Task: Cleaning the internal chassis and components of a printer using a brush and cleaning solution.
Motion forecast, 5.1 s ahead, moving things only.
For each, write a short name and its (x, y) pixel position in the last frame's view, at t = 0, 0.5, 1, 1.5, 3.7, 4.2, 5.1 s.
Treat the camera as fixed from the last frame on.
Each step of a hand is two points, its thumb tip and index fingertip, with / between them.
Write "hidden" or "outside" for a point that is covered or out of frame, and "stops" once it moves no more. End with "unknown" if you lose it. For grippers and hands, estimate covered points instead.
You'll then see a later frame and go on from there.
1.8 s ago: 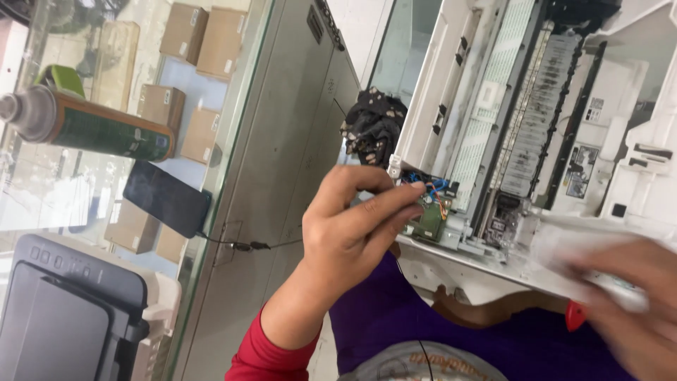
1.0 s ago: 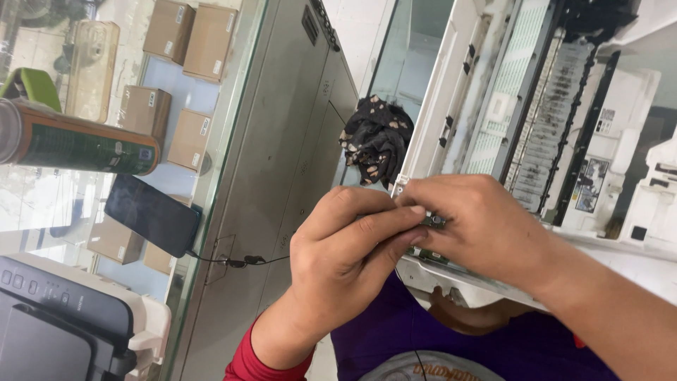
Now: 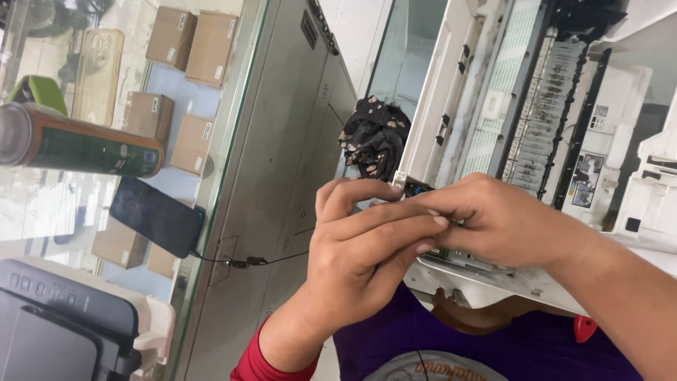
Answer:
green-handled screwdriver: (415, 220) (426, 227) (416, 222) (406, 216) hidden hidden (370, 300)
left hand: (422, 229)/(438, 221) (442, 237)/(413, 223) (411, 217)/(428, 212) (424, 228)/(413, 206) (378, 256)/(397, 231) (396, 260)/(395, 228) (381, 307)/(382, 290)
right hand: (412, 240)/(384, 225) (418, 225)/(405, 224) (382, 225)/(418, 218) (414, 224)/(395, 221) unknown

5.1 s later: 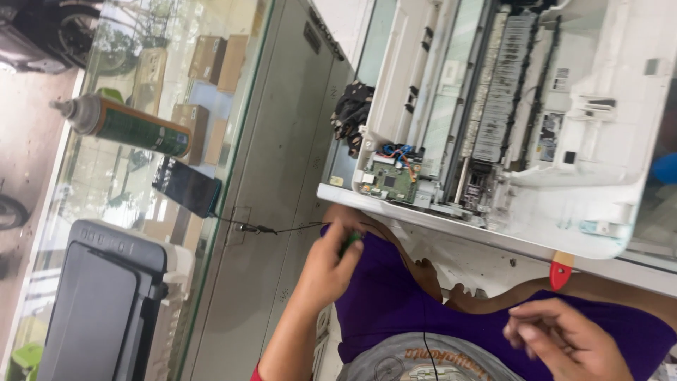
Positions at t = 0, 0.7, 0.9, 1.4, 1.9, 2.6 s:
green-handled screwdriver: (350, 239) (348, 211) (350, 215) (327, 197) (357, 176) hidden
left hand: (359, 244)/(361, 232) (363, 210)/(354, 168) (365, 213)/(355, 168) (339, 193)/(342, 187) (357, 180)/(372, 159) (385, 207)/(407, 185)
right hand: (528, 328)/(511, 309) (401, 224)/(417, 176) (397, 226)/(417, 177) (441, 309)/(422, 285) (519, 342)/(505, 320) unknown

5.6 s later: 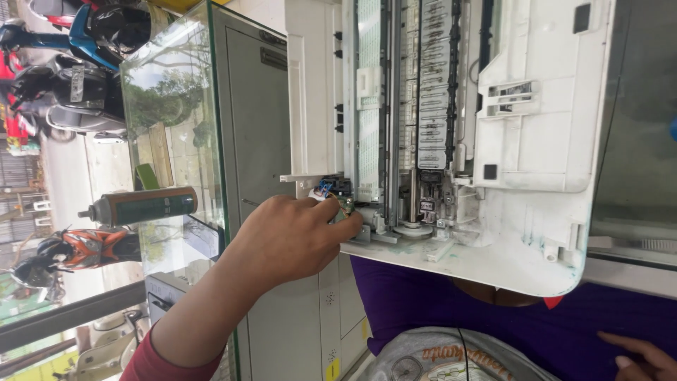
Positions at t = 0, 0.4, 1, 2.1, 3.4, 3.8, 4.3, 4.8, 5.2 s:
left hand: (330, 231)/(351, 218) (323, 251)/(349, 234) (309, 256)/(327, 236) (419, 350)/(439, 326) (418, 323)/(433, 308) (411, 326)/(427, 312) (415, 323)/(432, 310) (414, 313)/(429, 298) (334, 292)/(345, 287)

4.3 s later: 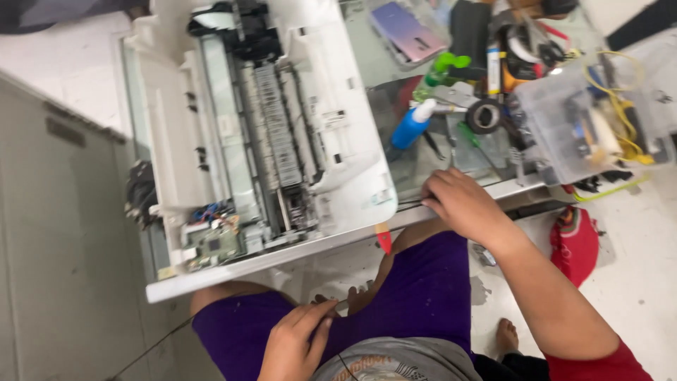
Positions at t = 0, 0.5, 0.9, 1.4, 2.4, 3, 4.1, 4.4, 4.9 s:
black patterned cloth: (141, 194) (141, 194) (141, 194) (141, 194) (407, 244) (334, 78) (341, 161) (333, 167) (320, 176)
left hand: (328, 320)/(336, 301) (320, 321)/(327, 301) (251, 324)/(259, 316) (168, 267)/(178, 244) (312, 324)/(331, 297) (298, 258)/(328, 240) (311, 251)/(324, 232) stops
right hand: (423, 204)/(429, 200) (469, 139)/(469, 139) (438, 184)/(435, 175) (395, 207)/(387, 203) (391, 258)/(393, 222) (330, 112)/(318, 78) (380, 188)/(382, 206) (376, 194)/(370, 203) (350, 211)/(351, 220)

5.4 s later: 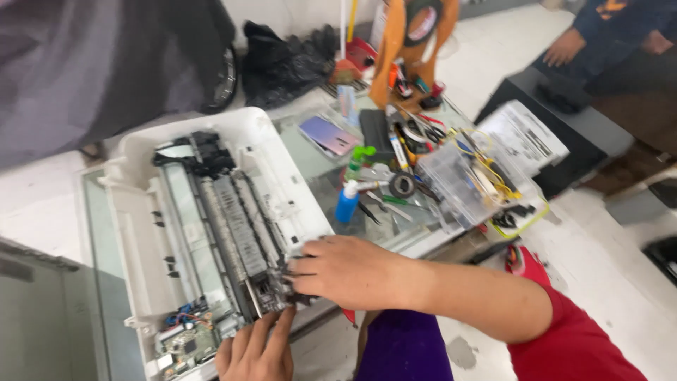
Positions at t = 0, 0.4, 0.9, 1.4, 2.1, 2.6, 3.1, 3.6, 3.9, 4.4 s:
black patterned cloth: (293, 275) (322, 210) (281, 339) (322, 226) (339, 244) (230, 230) (193, 246) (156, 261) (135, 270) (173, 293)
open white printer chassis: (217, 238) (217, 238) (217, 238) (231, 223) (229, 224) (238, 226) stops
left hand: (279, 325)/(291, 305) (269, 326)/(283, 306) (281, 363)/(251, 326) (311, 243)/(329, 221) (329, 241)/(328, 234) (225, 254)/(219, 218) (147, 231)/(149, 232) (111, 288)/(90, 299) (138, 303)/(161, 286) (152, 306)/(177, 306)
right hand: (327, 283)/(315, 284) (329, 191)/(319, 185) (346, 326)/(317, 322) (336, 276)/(339, 245) (331, 277)/(335, 245) (336, 279)/(339, 244) (339, 275)/(340, 242) stops

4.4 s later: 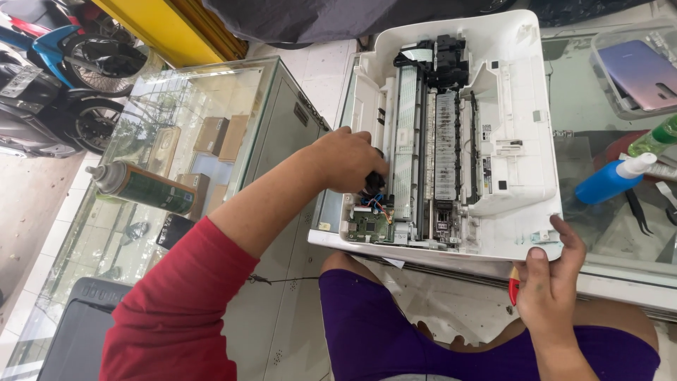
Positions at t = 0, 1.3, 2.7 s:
black patterned cloth: (373, 175) (384, 100) (340, 172)
open white printer chassis: (450, 143) (454, 142) (433, 144)
left hand: (358, 173)/(372, 183) (378, 108)/(387, 105) (342, 186)/(345, 164)
right hand: (538, 252)/(554, 220) (528, 259)/(546, 258) (550, 246)/(573, 222)

